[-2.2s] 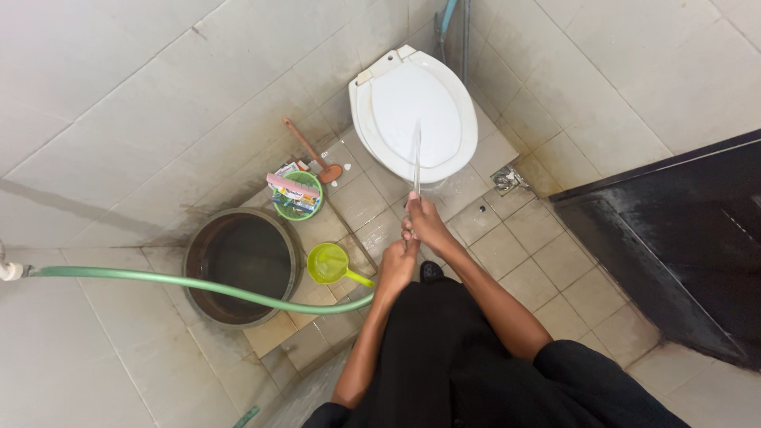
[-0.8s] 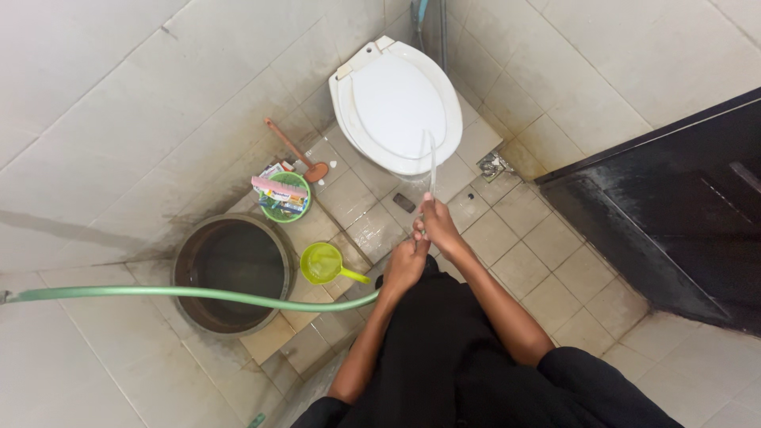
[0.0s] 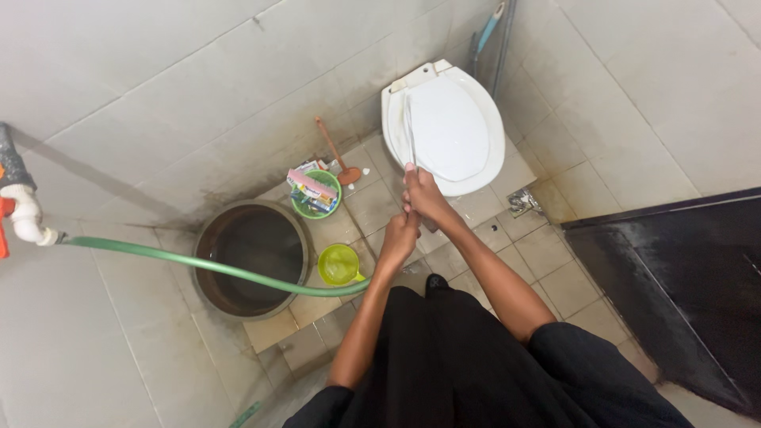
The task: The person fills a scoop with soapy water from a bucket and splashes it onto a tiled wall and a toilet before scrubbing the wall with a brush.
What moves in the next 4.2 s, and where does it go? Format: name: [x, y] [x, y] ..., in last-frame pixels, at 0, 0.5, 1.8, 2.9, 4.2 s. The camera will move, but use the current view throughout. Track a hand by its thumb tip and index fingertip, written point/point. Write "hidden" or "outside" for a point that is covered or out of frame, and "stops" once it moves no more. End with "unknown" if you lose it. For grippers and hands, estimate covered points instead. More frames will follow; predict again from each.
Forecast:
left hand: [413, 207]/[417, 229] [439, 245]/[433, 262] [457, 246]/[449, 258] [424, 231]/[421, 251] [436, 250]/[430, 271]
right hand: [409, 164]/[406, 184] [443, 209]/[435, 223] [463, 208]/[455, 221] [420, 188]/[417, 204] [436, 210]/[431, 223]

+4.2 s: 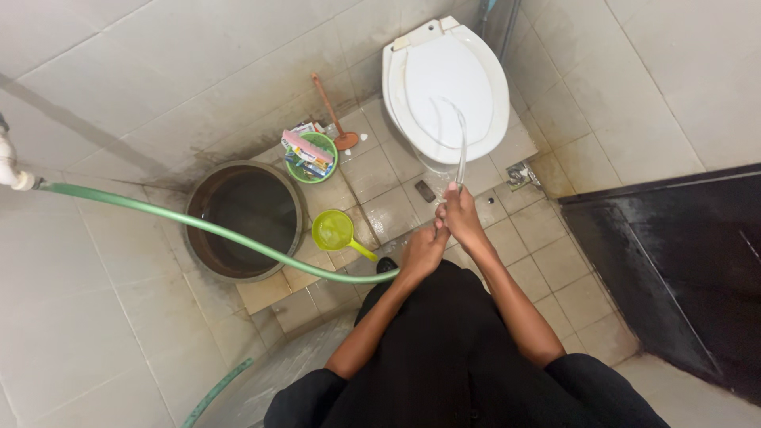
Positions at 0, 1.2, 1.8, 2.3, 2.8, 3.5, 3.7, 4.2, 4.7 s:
green water hose: [235, 238] [245, 241] [244, 244] [246, 240] [243, 246] [263, 244] [268, 244] [286, 250] [301, 253]
left hand: [446, 225]/[438, 245] [440, 230]/[436, 252] [442, 234]/[434, 257] [451, 239]/[445, 260] [429, 235]/[431, 252] [460, 225]/[456, 246] [465, 222]/[463, 246] [475, 230]/[468, 249] [478, 231]/[469, 246]
right hand: [450, 184]/[444, 198] [443, 191]/[439, 204] [445, 196]/[440, 210] [453, 201]/[445, 215] [423, 195]/[425, 205] [459, 183]/[457, 199] [464, 183]/[462, 198] [471, 191]/[470, 206] [470, 193]/[468, 207]

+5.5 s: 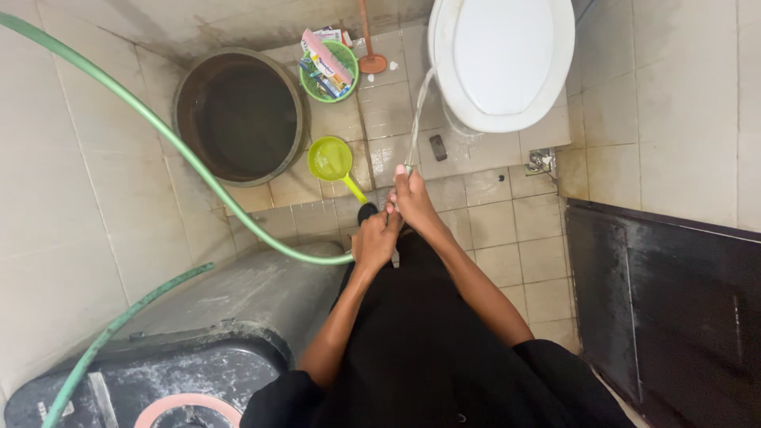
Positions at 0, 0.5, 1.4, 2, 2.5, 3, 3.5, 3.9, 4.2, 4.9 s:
green water hose: [202, 170] [95, 163] [175, 206] [198, 220] [206, 222] [203, 216] [197, 229] [139, 141] stops
lime-green plastic water scoop: [331, 160] [331, 160] [331, 160] [331, 160] [331, 160] [331, 160] [336, 171] [331, 172] [331, 176] [206, 86]
left hand: [397, 211]/[395, 223] [316, 213]/[321, 220] [283, 223]/[282, 231] [309, 205]/[310, 217] [310, 202]/[312, 214] [312, 204]/[313, 215] [289, 212]/[291, 225] [272, 182]/[269, 177] [142, 119]/[115, 109] outside
right hand: [399, 168]/[396, 181] [317, 175]/[321, 187] [286, 216]/[287, 218] [315, 181]/[317, 181] [310, 191]/[310, 193] [312, 193]/[313, 195] [328, 185]/[337, 184] [323, 185]/[327, 196] [316, 183]/[322, 193] [135, 130]/[149, 145]

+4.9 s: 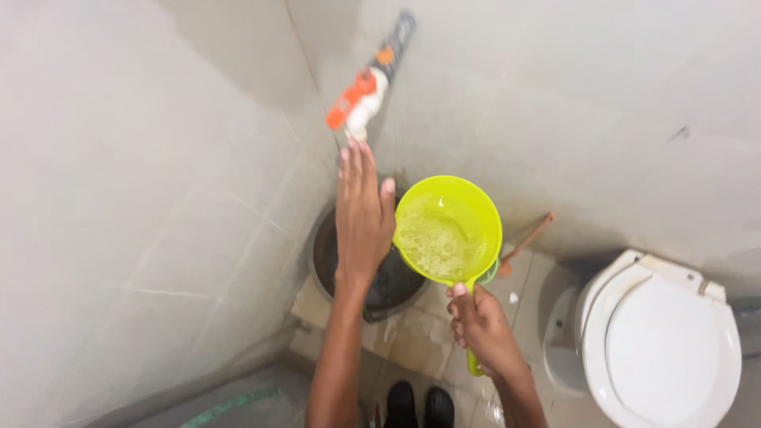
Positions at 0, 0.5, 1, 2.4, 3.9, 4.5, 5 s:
lime-green plastic water scoop: [448, 232] [431, 154] [425, 214] outside outside outside outside
orange tap lever handle: [351, 100] [327, 90] [343, 86] stops
left hand: [389, 182]/[361, 144] [339, 145]/[316, 106] [357, 180]/[357, 187] outside outside outside outside
right hand: [459, 285]/[447, 298] [441, 195]/[434, 211] [439, 238]/[433, 256] outside outside outside/[697, 419] outside

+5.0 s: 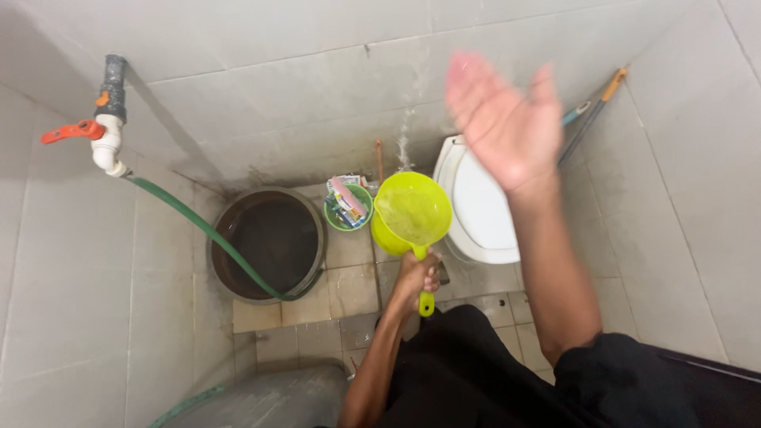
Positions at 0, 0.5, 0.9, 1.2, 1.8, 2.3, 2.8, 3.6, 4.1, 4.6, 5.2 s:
lime-green plastic water scoop: [411, 214] [429, 227] [442, 218] [450, 226] [496, 231] [577, 267] [622, 285] [632, 328] [588, 287] [548, 263] [459, 266]
left hand: [440, 258]/[433, 257] [449, 274]/[442, 269] [460, 273]/[452, 274] [463, 281]/[457, 276] [500, 291]/[494, 286] [574, 327]/[566, 319] [603, 340]/[602, 332] [600, 378]/[600, 369] [567, 339]/[562, 331] [542, 325]/[537, 316] [469, 324]/[460, 315]
right hand: [551, 88]/[485, 71] [481, 122]/[455, 107] [460, 208]/[441, 213] [484, 203]/[461, 195] [515, 227]/[493, 223] [675, 205]/[642, 190] outside outside outside/[718, 204] [579, 249]/[553, 243] [469, 241]/[452, 245]

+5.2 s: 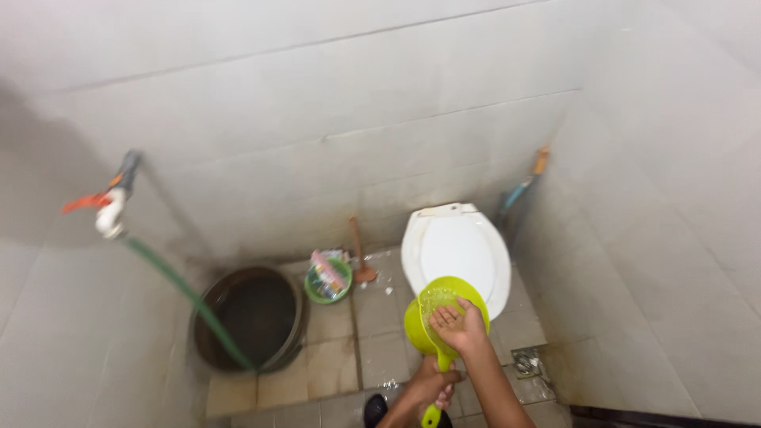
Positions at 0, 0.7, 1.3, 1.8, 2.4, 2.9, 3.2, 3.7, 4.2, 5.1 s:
lime-green plastic water scoop: [445, 316] [306, 341] [262, 328] [273, 316] [242, 330] [184, 324] [208, 323] [206, 327] [160, 334] [160, 392]
left hand: [461, 378]/[451, 368] [333, 395]/[325, 392] [293, 371]/[285, 373] [307, 359]/[302, 359] [276, 356]/[271, 360] [221, 349]/[220, 360] [242, 360]/[238, 362] [238, 360]/[234, 354] [204, 358]/[193, 356] [210, 403]/[204, 404]
right hand: [457, 297]/[442, 304] [342, 317]/[332, 328] [256, 224]/[238, 229] [295, 296]/[286, 309] [237, 250]/[228, 264] [231, 313]/[225, 318] [250, 315]/[249, 314] [201, 261]/[191, 267] [176, 279]/[165, 286] [158, 355]/[154, 367]

